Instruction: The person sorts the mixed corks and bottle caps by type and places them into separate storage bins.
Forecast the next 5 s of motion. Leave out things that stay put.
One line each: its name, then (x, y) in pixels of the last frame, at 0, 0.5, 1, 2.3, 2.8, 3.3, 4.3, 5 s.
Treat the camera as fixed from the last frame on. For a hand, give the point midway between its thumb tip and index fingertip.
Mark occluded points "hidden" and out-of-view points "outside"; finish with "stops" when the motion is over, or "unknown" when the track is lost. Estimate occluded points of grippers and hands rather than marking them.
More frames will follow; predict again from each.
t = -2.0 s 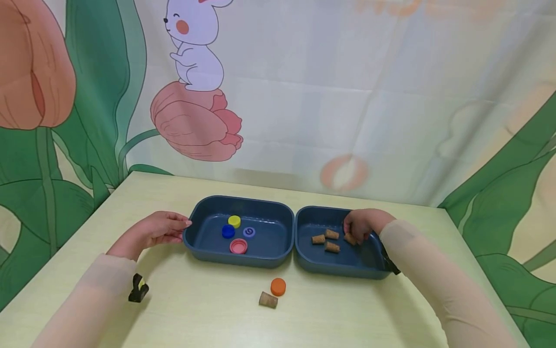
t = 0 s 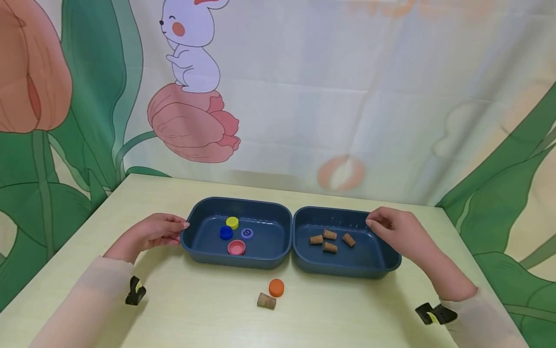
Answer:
light brown cork: (267, 302) (267, 302) (267, 302) (266, 302) (268, 303) (292, 295) (349, 264) (360, 230)
right hand: (350, 219) (321, 252) (285, 273) (268, 291) (267, 290) (287, 284) (337, 258) (347, 226)

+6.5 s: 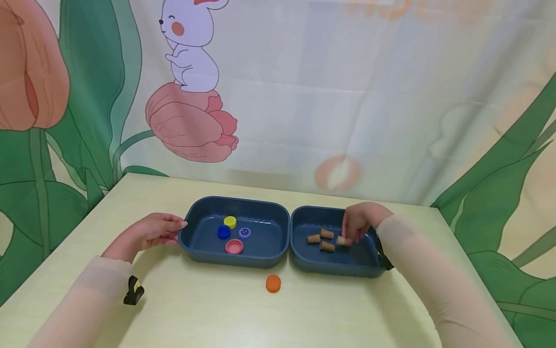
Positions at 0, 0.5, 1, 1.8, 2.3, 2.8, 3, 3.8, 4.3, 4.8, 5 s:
light brown cork: (345, 241) (344, 250) (343, 252) stops
right hand: (333, 234) (333, 240) (333, 242) (335, 243) (336, 237) (339, 215) (340, 210) (316, 246) (289, 277) (270, 274) (270, 271)

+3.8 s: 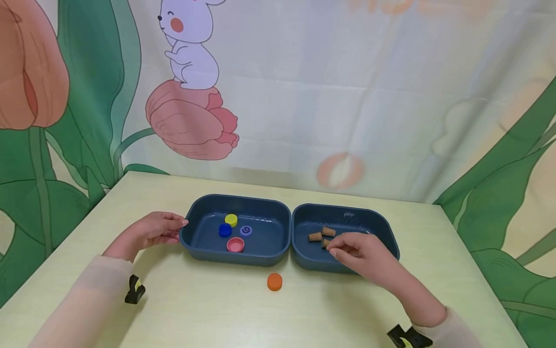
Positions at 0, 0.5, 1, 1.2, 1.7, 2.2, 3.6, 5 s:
orange bottle cap: (275, 281) (275, 281) (275, 281) (275, 281) (275, 279) (276, 277) (270, 209) (251, 206)
right hand: (317, 244) (290, 275) (271, 272) (271, 269) (269, 268) (269, 269) (265, 206) (248, 202)

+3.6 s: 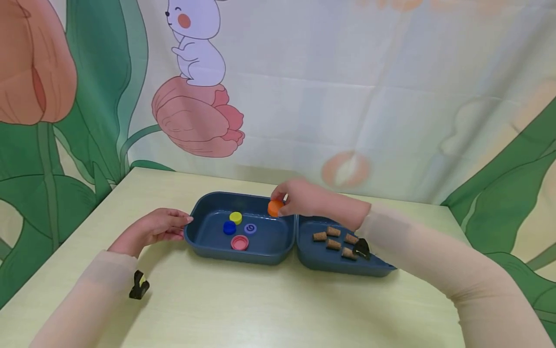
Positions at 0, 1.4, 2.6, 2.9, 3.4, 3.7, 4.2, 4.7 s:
orange bottle cap: (275, 208) (255, 204) (254, 219) stops
right hand: (270, 205) (253, 201) (252, 214) (252, 216) (252, 216) (252, 215) (254, 205) (280, 228)

